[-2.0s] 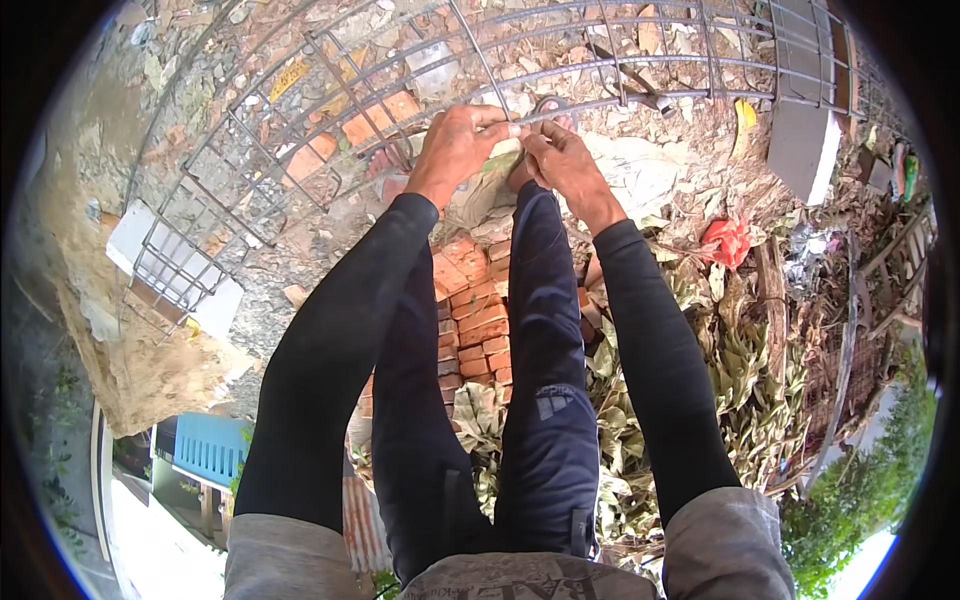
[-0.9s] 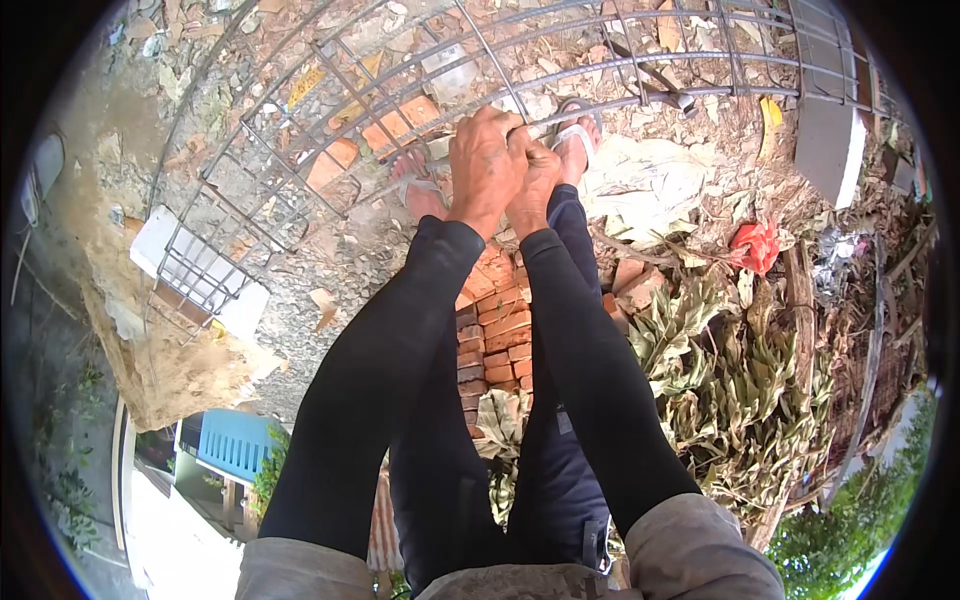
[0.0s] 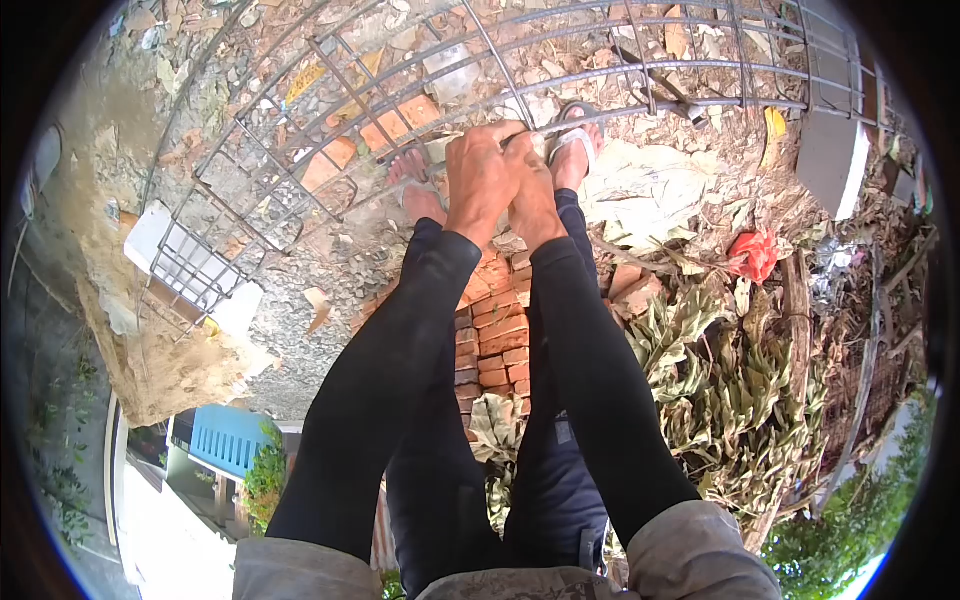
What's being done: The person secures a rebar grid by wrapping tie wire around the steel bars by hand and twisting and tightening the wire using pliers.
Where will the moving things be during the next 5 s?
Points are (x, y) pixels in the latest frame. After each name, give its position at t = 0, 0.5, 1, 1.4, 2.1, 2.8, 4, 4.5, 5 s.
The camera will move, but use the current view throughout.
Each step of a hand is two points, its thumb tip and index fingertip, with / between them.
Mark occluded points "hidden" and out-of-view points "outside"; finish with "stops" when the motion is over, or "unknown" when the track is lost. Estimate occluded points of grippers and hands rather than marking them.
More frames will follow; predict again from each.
steel pincer pliers: (666, 87) (666, 87) (666, 87) (666, 87) (666, 87) (666, 87) (556, 208) (557, 192) (558, 182)
thin tie wire: (518, 135) (519, 135) (520, 135) (533, 175) (538, 152) (569, 195) (535, 145) stops
right hand: (506, 147)/(498, 146) (475, 121)/(505, 114) (550, 119)/(541, 117) (545, 148)/(544, 146) (543, 145)/(535, 159) (635, 143)/(666, 140) (568, 261)/(562, 229) (576, 247)/(564, 204) (584, 235)/(567, 190)

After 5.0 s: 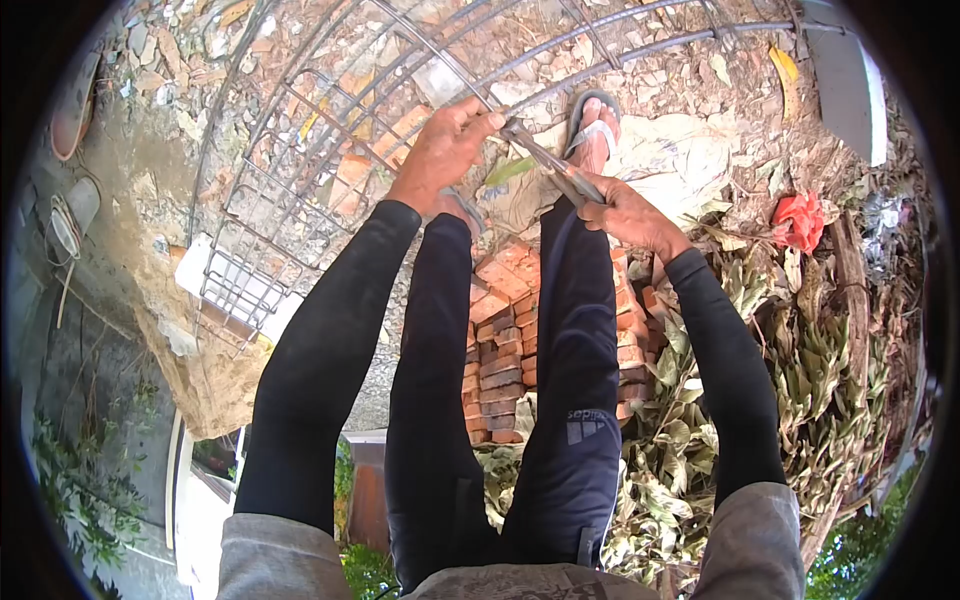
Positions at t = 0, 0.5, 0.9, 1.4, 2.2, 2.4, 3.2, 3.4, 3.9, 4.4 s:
steel pincer pliers: (555, 165) (556, 158) (559, 171) (583, 234) (567, 158) (562, 157) (543, 157) (545, 154) (548, 194) (553, 168)
thin tie wire: (506, 124) (505, 123) (506, 124) (525, 151) (514, 158) (510, 161) (482, 124) (452, 227) (494, 126) (502, 126)
left hand: (507, 118)/(495, 132) (505, 119)/(492, 132) (505, 118)/(492, 132) (522, 145)/(525, 138) (536, 164)/(549, 171) (538, 163)/(550, 172) (486, 120)/(475, 115) (502, 114)/(486, 122) stops
right hand: (583, 215)/(562, 171) (579, 191)/(567, 162) (574, 196)/(557, 181) (606, 285)/(584, 238) (610, 211)/(578, 150) (600, 211)/(575, 150) (555, 184)/(557, 154) (565, 183)/(561, 145) (552, 203)/(536, 223) (559, 210)/(590, 177)

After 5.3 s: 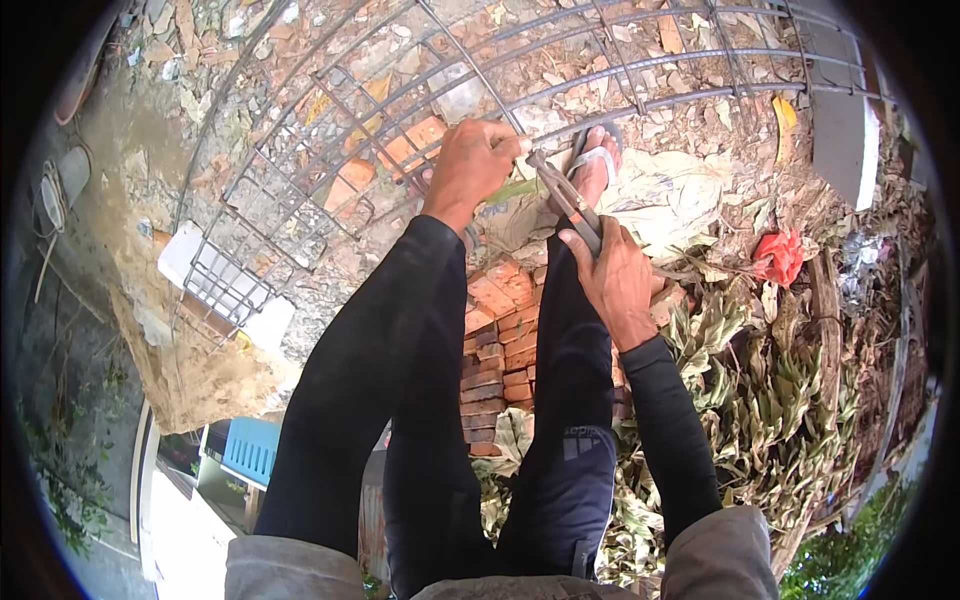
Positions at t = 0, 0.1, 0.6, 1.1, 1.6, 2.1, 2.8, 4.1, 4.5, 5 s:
steel pincer pliers: (566, 198) (566, 201) (570, 203) (557, 263) (725, 190) (599, 119) (584, 89) stops
thin tie wire: (523, 150) (524, 150) (518, 145) (545, 250) (496, 335) (498, 318) (592, 196) (649, 104) (641, 111) (600, 8)
left hand: (527, 143)/(514, 143) (528, 144)/(514, 142) (514, 139)/(494, 139) (552, 251)/(550, 264) (483, 344)/(509, 332) (491, 329)/(508, 312) (514, 217)/(533, 198) (630, 108)/(634, 108) (621, 127)/(621, 124) (592, 14)/(580, 18)
right hand: (573, 237)/(603, 226) (557, 244)/(577, 245) (589, 247)/(610, 203) (568, 290)/(565, 257) (668, 176)/(664, 157) (583, 117)/(600, 108) (652, 184)/(632, 196) (671, 93)/(661, 105) (665, 113)/(663, 107) outside

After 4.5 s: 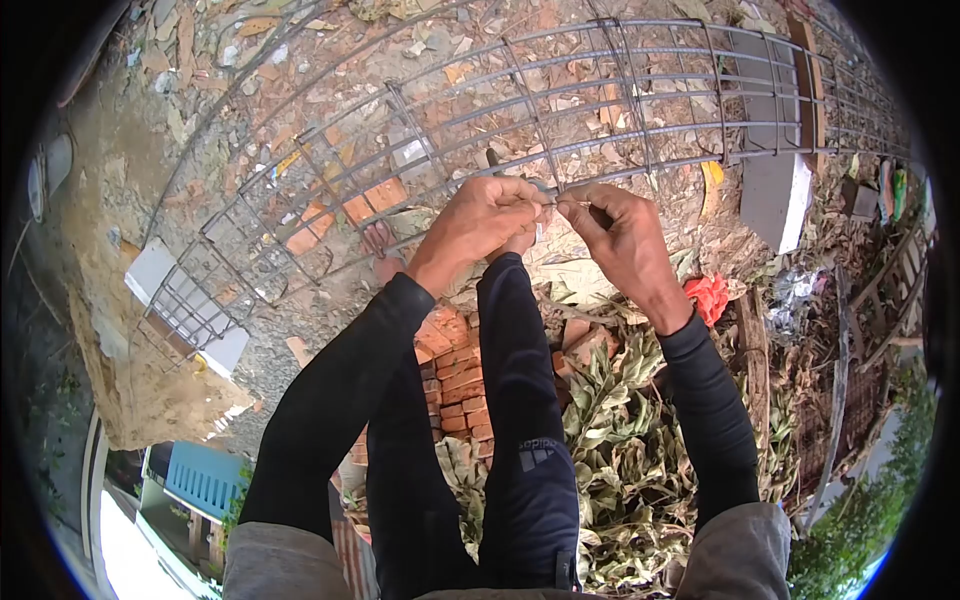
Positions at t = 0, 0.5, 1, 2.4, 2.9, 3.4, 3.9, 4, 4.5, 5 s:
thin tie wire: (552, 202) (538, 104) (540, 110) (529, 131) (533, 121) (537, 121) (530, 118) (528, 116) (513, 121) (516, 135)
left hand: (536, 213)/(539, 208) (530, 110)/(521, 109) (544, 110)/(533, 115) (543, 106)/(518, 122) (545, 107)/(517, 123) (552, 105)/(512, 121) (551, 106)/(523, 107) (533, 107)/(508, 113) (504, 104)/(493, 102) (501, 152)/(495, 138)
right hand: (567, 208)/(568, 200) (559, 90)/(562, 84) (548, 113)/(553, 104) (529, 169)/(525, 149) (513, 171)/(508, 140) (544, 178)/(544, 151) (511, 157)/(518, 132) (506, 152)/(514, 127) (516, 146)/(513, 145) (541, 124)/(534, 127)

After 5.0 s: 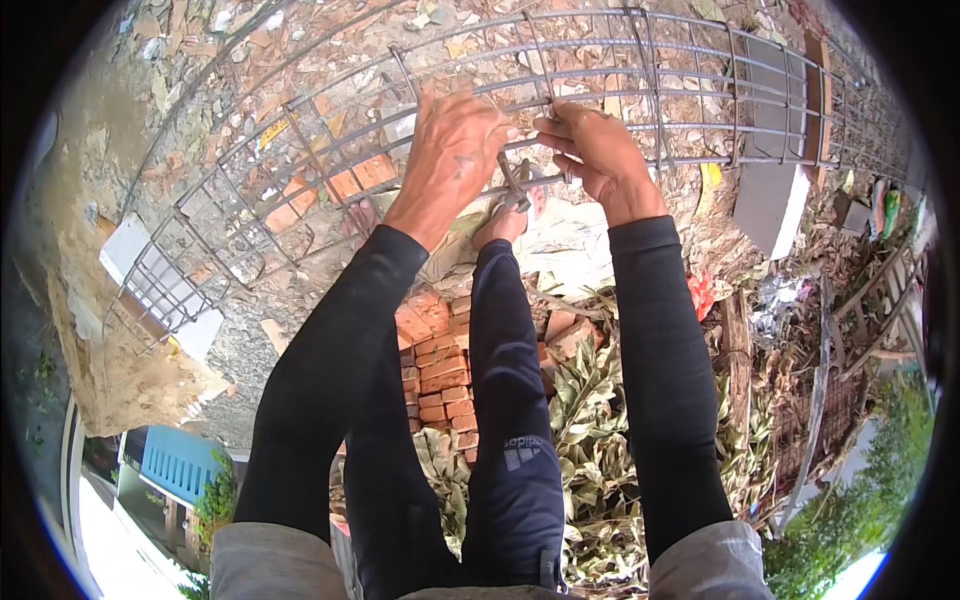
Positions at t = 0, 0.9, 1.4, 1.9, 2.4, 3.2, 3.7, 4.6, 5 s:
steel pincer pliers: (513, 178) (513, 178) (497, 174) (411, 445) (529, 381) (607, 126) (588, 114) (602, 130) (598, 152)
left hand: (512, 130)/(505, 115) (472, 373)/(467, 348) (420, 384)/(418, 362) (448, 386)/(458, 338) (518, 440)/(509, 349) (394, 398)/(420, 387) (386, 397)/(415, 384) (399, 397)/(420, 384) (404, 393)/(427, 383)
right hand: (555, 105)/(545, 108) (565, 120)/(584, 98) (503, 198)/(527, 187) (408, 458)/(450, 381) (500, 437)/(494, 412) (662, 182)/(635, 100) (646, 149)/(619, 79) (631, 166)/(660, 159) (614, 195)/(633, 174)

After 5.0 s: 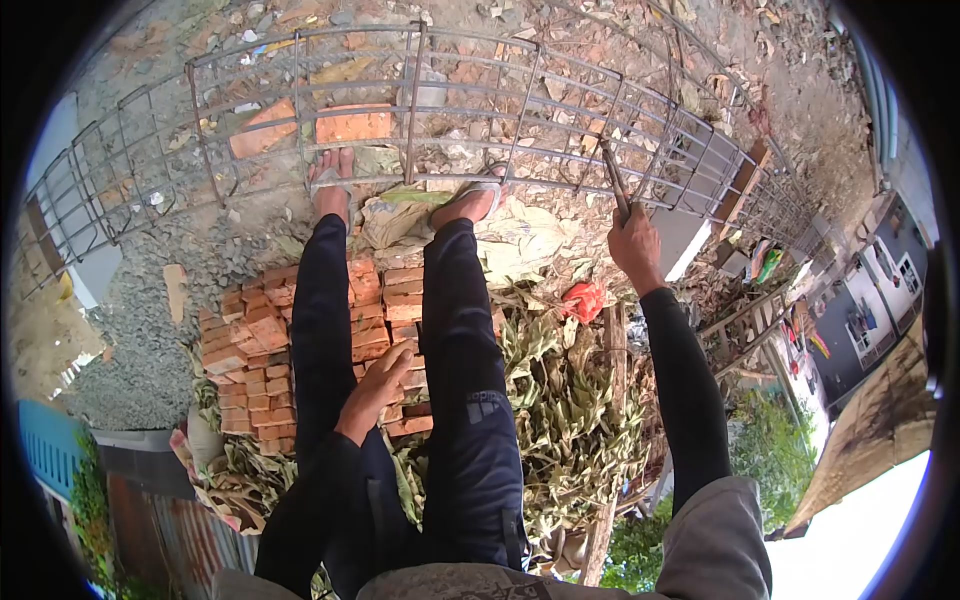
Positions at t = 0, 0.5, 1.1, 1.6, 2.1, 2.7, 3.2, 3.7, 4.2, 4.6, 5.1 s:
steel pincer pliers: (617, 183) (633, 163) (641, 170) (638, 158) (639, 171) (636, 183) (639, 176) (641, 160) (646, 172) (623, 202) (619, 200)
left hand: (406, 350)/(408, 344) (409, 352)/(408, 344) (406, 348)/(411, 339) (407, 348)/(411, 344) (407, 349)/(414, 340) (408, 347)/(412, 339) (413, 350)/(414, 343) (415, 348)/(418, 343) (417, 350)/(414, 342) (429, 291)/(426, 275) (580, 190)/(580, 183)
right hand: (616, 214)/(628, 203) (652, 188)/(654, 175) (641, 186)/(664, 204) (653, 184)/(680, 167) (640, 214)/(663, 186) (637, 211)/(644, 215) (649, 200)/(655, 224) (666, 190)/(683, 177) (669, 207)/(683, 182) (624, 217)/(604, 232) (619, 214)/(593, 205)

